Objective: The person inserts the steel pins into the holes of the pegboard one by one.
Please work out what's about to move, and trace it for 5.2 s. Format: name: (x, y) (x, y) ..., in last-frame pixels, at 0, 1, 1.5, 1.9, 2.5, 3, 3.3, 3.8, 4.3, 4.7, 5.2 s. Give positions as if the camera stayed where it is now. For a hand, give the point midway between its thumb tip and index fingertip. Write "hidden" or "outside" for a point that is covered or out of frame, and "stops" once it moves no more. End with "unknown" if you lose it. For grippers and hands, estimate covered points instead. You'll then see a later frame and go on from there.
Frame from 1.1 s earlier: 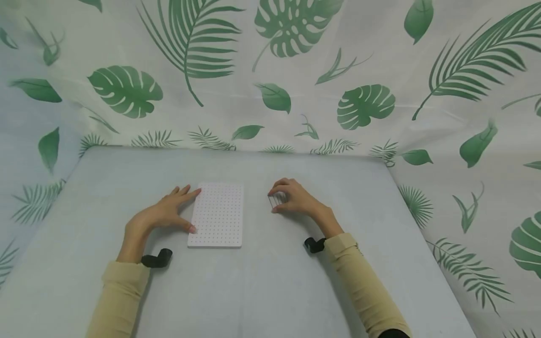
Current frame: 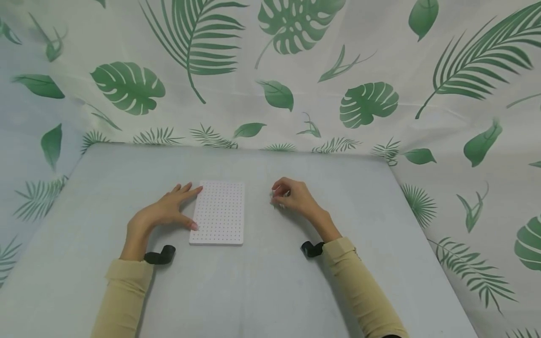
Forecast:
thin steel pin: (272, 195) (267, 191) (255, 190) (247, 188) (237, 186) (230, 188) stops
right hand: (282, 194) (276, 189) (266, 185) (259, 183) (249, 182) (242, 182) (240, 183) (237, 186) (237, 187) (240, 187) (253, 186)

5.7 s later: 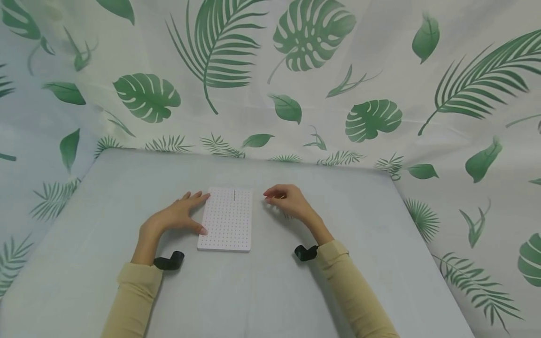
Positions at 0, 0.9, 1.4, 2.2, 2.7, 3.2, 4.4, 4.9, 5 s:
thin steel pin: hidden (281, 207) (281, 207) (283, 206) (283, 204) (282, 204) (273, 202) (266, 199) (263, 199)
right hand: (275, 198) (289, 204) (291, 208) (293, 207) (293, 204) (292, 205) (282, 200) (275, 198) (274, 197)

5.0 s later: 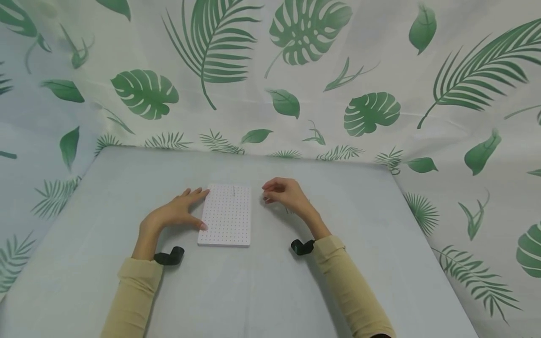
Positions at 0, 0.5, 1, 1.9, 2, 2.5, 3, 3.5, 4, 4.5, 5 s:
thin steel pin: (263, 194) (253, 193) (245, 191) (236, 192) stops
right hand: (273, 193) (263, 189) (255, 189) (246, 188) (245, 189) (245, 190) (243, 192) (249, 193) (263, 194) (281, 197) (290, 200)

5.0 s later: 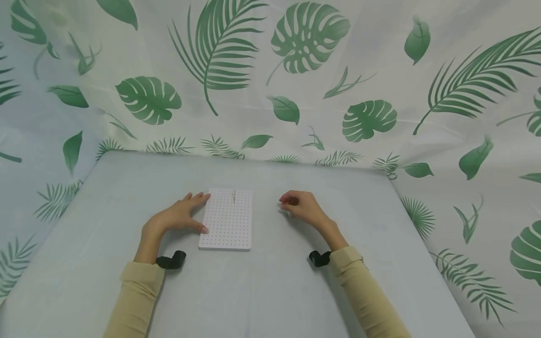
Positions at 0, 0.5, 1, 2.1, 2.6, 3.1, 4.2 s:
thin steel pin: (285, 207) (285, 207) (285, 207) (284, 206) (284, 204) (276, 201) (257, 200)
right hand: (290, 204) (294, 207) (294, 208) (294, 207) (294, 204) (286, 202) (267, 199)

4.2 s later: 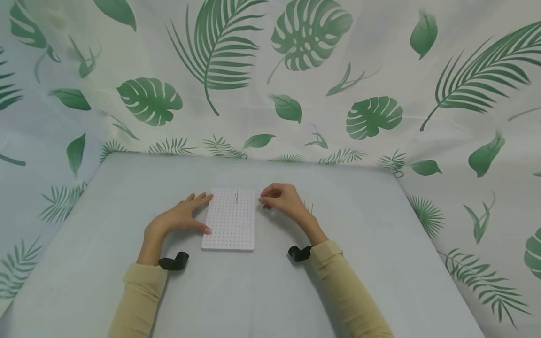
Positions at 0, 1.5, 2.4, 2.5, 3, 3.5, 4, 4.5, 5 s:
thin steel pin: (260, 201) (242, 198) (238, 199) stops
right hand: (270, 199) (253, 194) (247, 194) (246, 194) (248, 195) (245, 199) (246, 202) (250, 201) (264, 200)

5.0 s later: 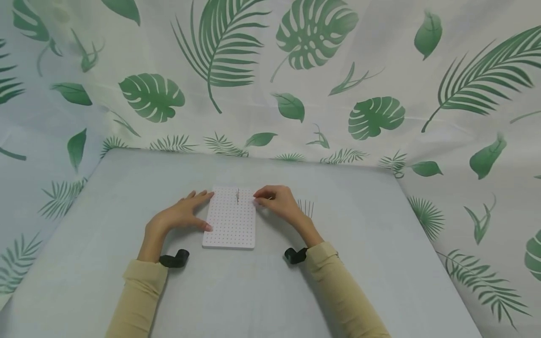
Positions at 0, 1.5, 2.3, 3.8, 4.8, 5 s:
right hand: (265, 199) (305, 204) (303, 206) (303, 207) (304, 203) (304, 201)

